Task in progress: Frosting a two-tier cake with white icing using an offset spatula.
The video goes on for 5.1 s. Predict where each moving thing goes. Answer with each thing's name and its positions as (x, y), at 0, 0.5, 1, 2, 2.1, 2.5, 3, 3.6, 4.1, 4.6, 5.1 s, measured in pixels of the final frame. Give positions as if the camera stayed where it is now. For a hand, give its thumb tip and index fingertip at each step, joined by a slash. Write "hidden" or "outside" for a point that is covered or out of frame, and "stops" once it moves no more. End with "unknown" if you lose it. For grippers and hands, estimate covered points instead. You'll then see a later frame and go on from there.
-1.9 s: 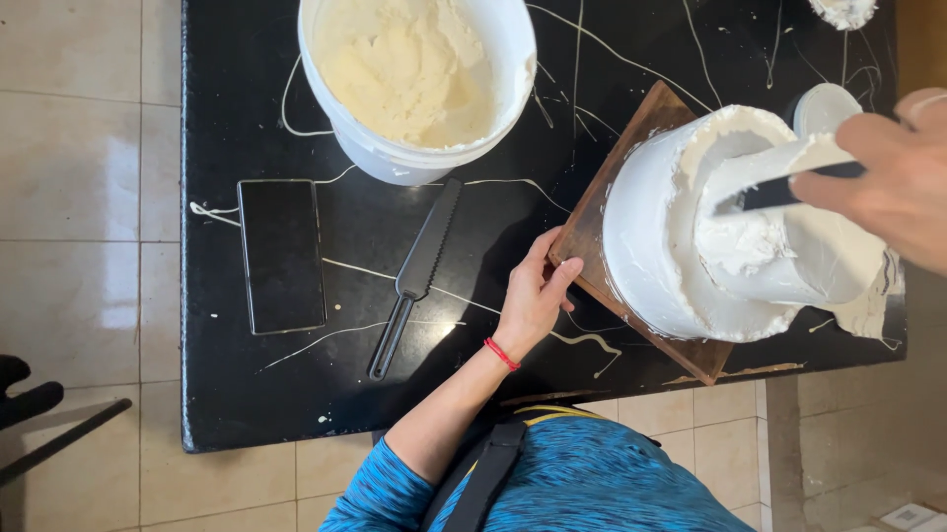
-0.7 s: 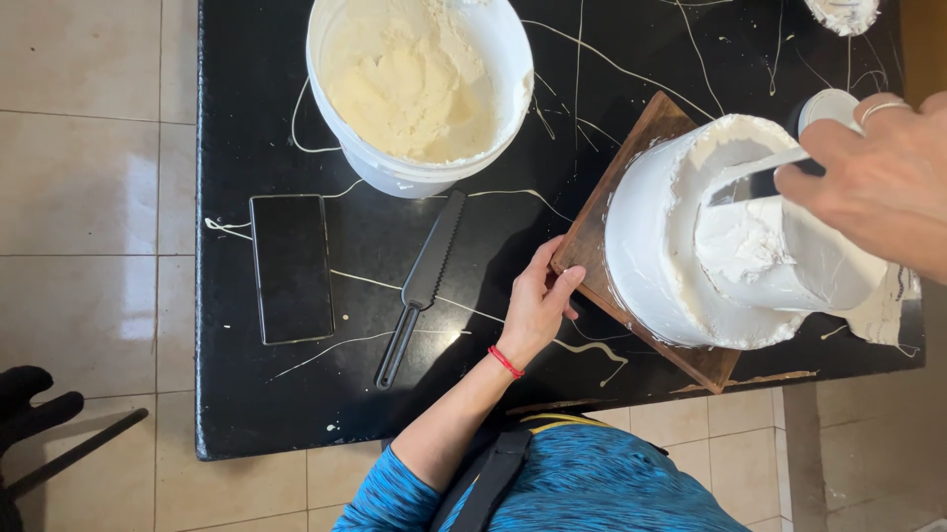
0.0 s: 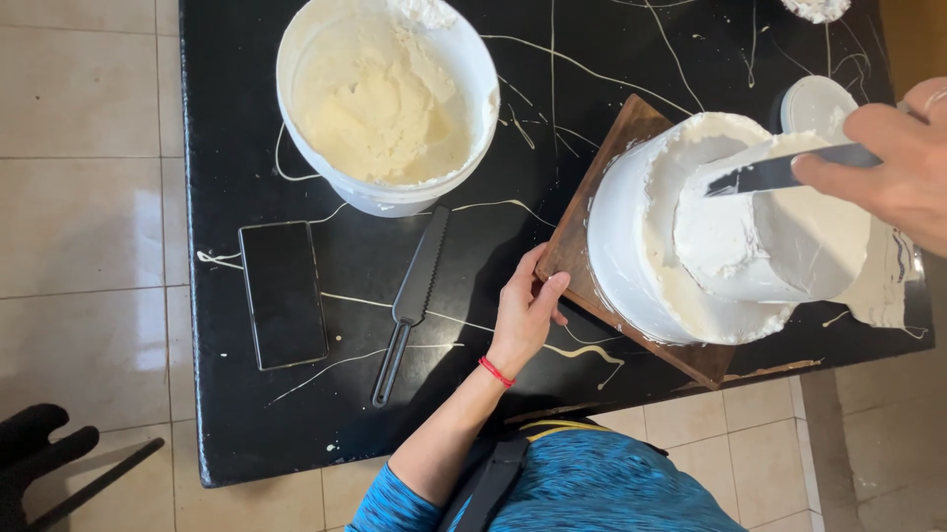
offset spatula with black handle: (777, 173) (749, 172) (762, 145) (755, 152) (743, 174) (748, 151) (746, 161) (756, 151) (743, 221) (766, 211) (731, 198)
left hand: (564, 277)/(553, 246) (563, 276)/(553, 246) (565, 275)/(556, 244) (556, 233)/(551, 204) (556, 231)/(550, 201) (546, 223)/(536, 194) (636, 360)/(642, 372) (612, 343)/(620, 356) (603, 343)/(614, 350) stops
right hand: (843, 169)/(806, 160) (832, 141)/(798, 152) (831, 121)/(813, 129) (839, 119)/(802, 128) (835, 157)/(778, 160) (823, 134)/(811, 137) (823, 127)/(805, 141) (821, 124)/(819, 129) (825, 203)/(785, 191) (843, 187)/(807, 188) (802, 172)/(797, 182)

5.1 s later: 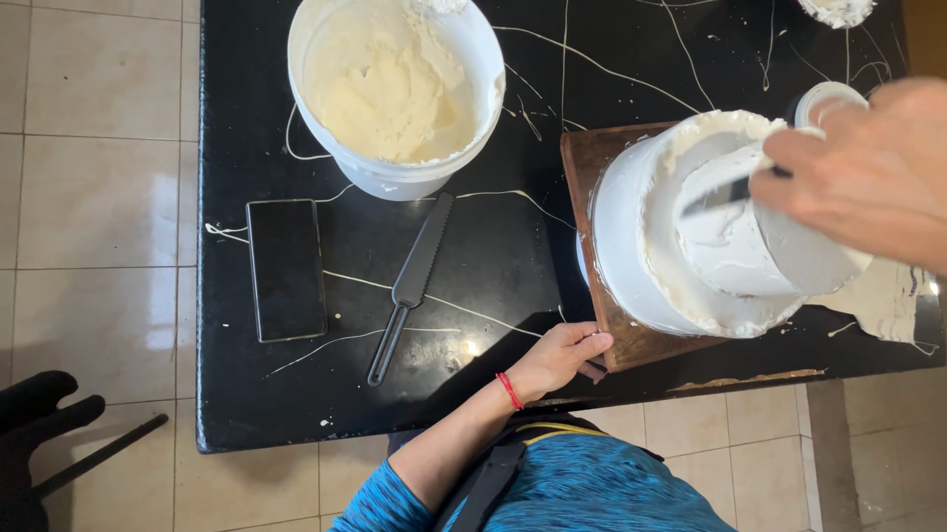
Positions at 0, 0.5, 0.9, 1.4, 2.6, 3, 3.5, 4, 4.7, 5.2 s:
offset spatula with black handle: (737, 191) (775, 131) (738, 224) (810, 113) (741, 228) (759, 150) (738, 173) (654, 60) (557, 59) (798, 173)
two-tier white cake on wooden board: (704, 228) (711, 231) (708, 229) (710, 226) (702, 222) (712, 230) (718, 235) (808, 238) stops
left hand: (607, 339)/(619, 346) (610, 342)/(620, 355) (608, 341)/(619, 354) (607, 341)/(617, 356) (574, 310)/(581, 286) (572, 301)/(578, 279) (566, 294)/(573, 273) (560, 294)/(554, 262) (513, 219)/(460, 155) (597, 294)/(584, 257)
right hand: (809, 163)/(804, 174) (854, 100)/(844, 113) (821, 194)/(802, 197) (888, 86)/(875, 90) (816, 199)/(810, 208) (858, 119)/(832, 126) (822, 141)/(811, 144) (758, 49)/(746, 38) (590, 29)/(602, 39) (861, 150)/(894, 146)

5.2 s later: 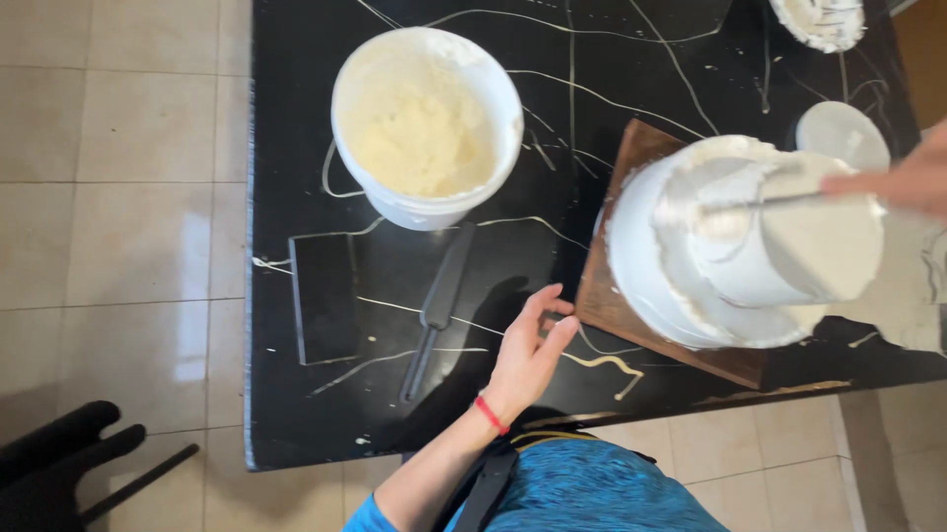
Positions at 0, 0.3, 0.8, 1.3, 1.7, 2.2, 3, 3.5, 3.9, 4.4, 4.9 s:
offset spatula with black handle: (769, 202) (761, 246) (743, 232) (730, 237) (727, 223) (728, 230) (740, 223) (738, 171) (730, 237) (725, 242) (785, 140)
two-tier white cake on wooden board: (715, 247) (713, 243) (701, 254) (687, 258) (681, 258) (677, 242) (681, 232) (685, 230) (688, 236) stops
left hand: (569, 325)/(558, 289) (569, 311)/(564, 278) (562, 300)/(560, 270) (562, 299)/(561, 271) (562, 297)/(561, 270) (559, 293)/(559, 266) (558, 292)/(558, 266) (557, 288)/(557, 260) (549, 254)/(551, 233) stops
right hand: (826, 180)/(860, 175) (867, 248)/(800, 229) (830, 233)/(773, 210) (808, 231)/(764, 216) (806, 217)/(754, 205) (798, 201)/(763, 203) (821, 197)/(774, 198) (813, 139)/(783, 152) (818, 215)/(769, 204) (801, 218)/(780, 215) (850, 119)/(818, 123)

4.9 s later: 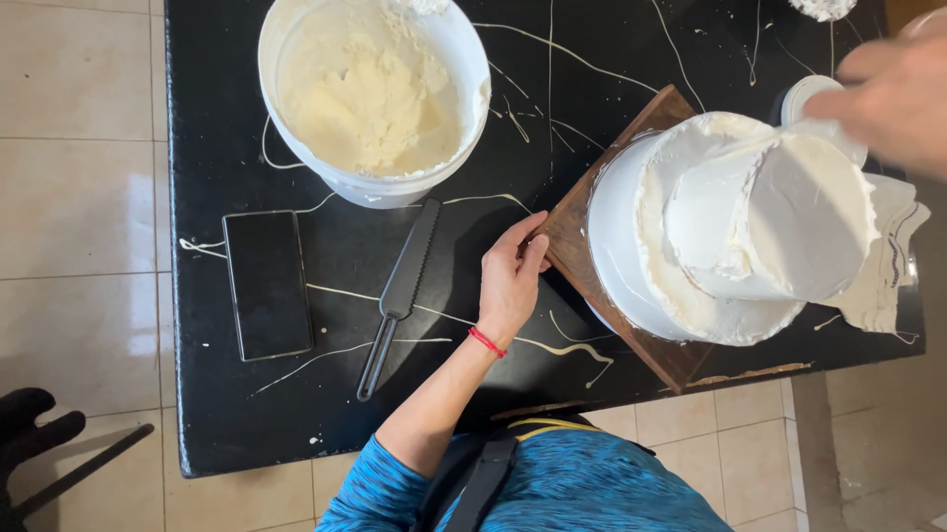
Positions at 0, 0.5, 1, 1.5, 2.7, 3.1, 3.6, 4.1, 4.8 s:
offset spatula with black handle: (792, 130) (777, 229) (769, 213) (730, 210) (750, 157) (732, 193) (725, 183) (725, 208) (744, 313)
two-tier white cake on wooden board: (697, 232) (693, 241) (693, 233) (692, 234) (702, 248) (702, 250) (697, 249) (690, 244) (712, 262)
left hand: (543, 241)/(544, 218) (547, 256)/(539, 235) (613, 352)/(616, 357) (611, 352)/(617, 357) (584, 328)/(593, 330) (582, 322)/(590, 323) (578, 319)/(585, 324) (590, 337)/(588, 341) (568, 328)/(570, 323)
right hand: (862, 112)/(829, 115) (861, 230)/(826, 214) (862, 211)/(809, 193) (800, 184)/(786, 185) (830, 148)/(806, 146) (807, 163)/(791, 170) (803, 161)/(792, 161) (787, 185)/(783, 186) (837, 325)/(813, 309)

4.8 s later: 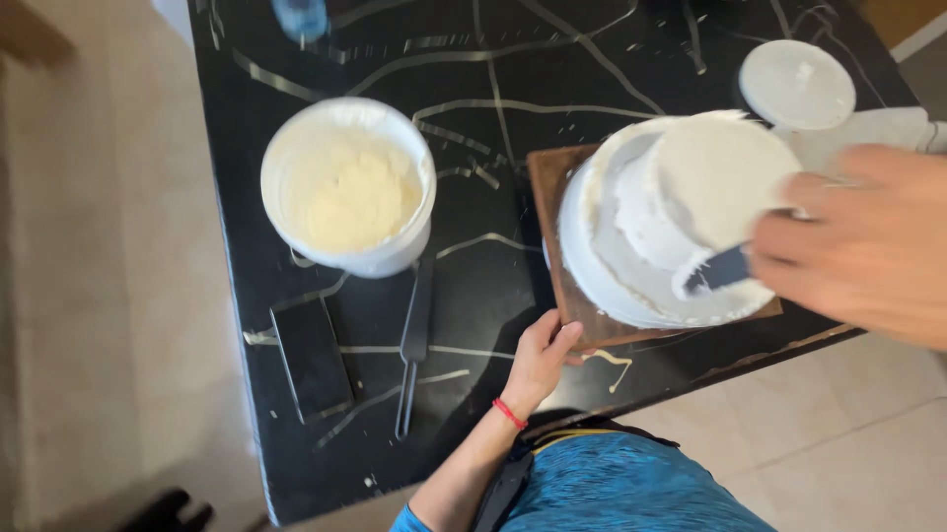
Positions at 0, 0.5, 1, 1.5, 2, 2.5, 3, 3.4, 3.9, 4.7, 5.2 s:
offset spatula with black handle: (725, 269) (930, 374) (833, 355) (837, 375) (680, 321) (633, 236) (509, 260) (603, 289) (798, 242) (666, 222) (676, 198)
two-tier white cake on wooden board: (666, 229) (758, 223) (790, 231) (790, 231) (790, 231) (790, 231) (790, 231) (790, 231) (790, 231) (641, 250) (631, 245)
white plastic bucket of icing: (351, 185) (351, 185) (351, 185) (302, 153) (463, 183) (524, 231) (520, 224) (469, 204) (346, 193) (316, 200) (316, 200)
left hand: (576, 328)/(583, 325) (533, 291)/(541, 302) (456, 276)/(451, 266) (241, 188)/(240, 203) (421, 259)/(407, 257) (518, 324)/(475, 328) (523, 320)/(479, 325) (433, 289)/(419, 297) (309, 253)/(329, 247) (550, 335)/(546, 311) (545, 323)/(550, 308)
right hand: (819, 255)/(789, 246) (924, 391)/(899, 369) (814, 394)/(799, 383) (808, 413)/(801, 364) (726, 353)/(717, 331) (529, 213)/(523, 216) (522, 255)/(534, 283) (636, 294)/(600, 292) (863, 242)/(818, 236) (761, 224)/(690, 195) (759, 170)/(706, 170)

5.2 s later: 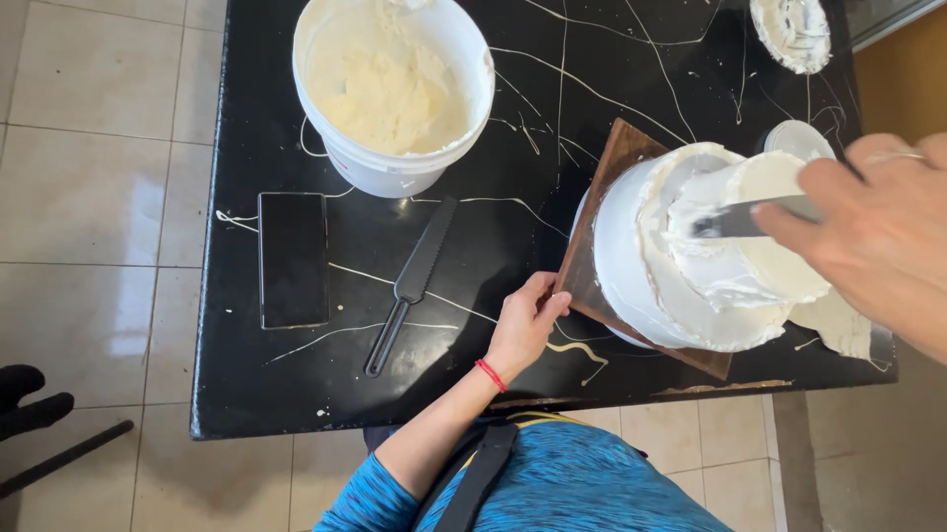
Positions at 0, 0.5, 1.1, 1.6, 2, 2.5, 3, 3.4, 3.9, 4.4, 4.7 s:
offset spatula with black handle: (747, 219) (810, 178) (759, 218) (786, 200) (765, 219) (763, 209) (757, 200) (795, 169) (780, 204) (771, 229) (752, 217)
two-tier white cake on wooden board: (692, 248) (691, 237) (682, 224) (685, 218) stops
left hand: (564, 299)/(567, 286) (564, 288)/(569, 279) (561, 281)/(565, 278) (563, 279)/(567, 277) (564, 278)/(569, 275) (561, 273)/(566, 270) (560, 272)/(565, 269) stops
right hand: (839, 216)/(788, 202) (855, 160)/(826, 165) (824, 203)/(784, 197) (833, 205)/(801, 187) (824, 212)/(788, 205) (825, 196)/(794, 192) (822, 186)/(795, 185) (851, 167)/(836, 158) (856, 185)/(818, 182) (844, 209)/(801, 207) (822, 194)/(786, 195)

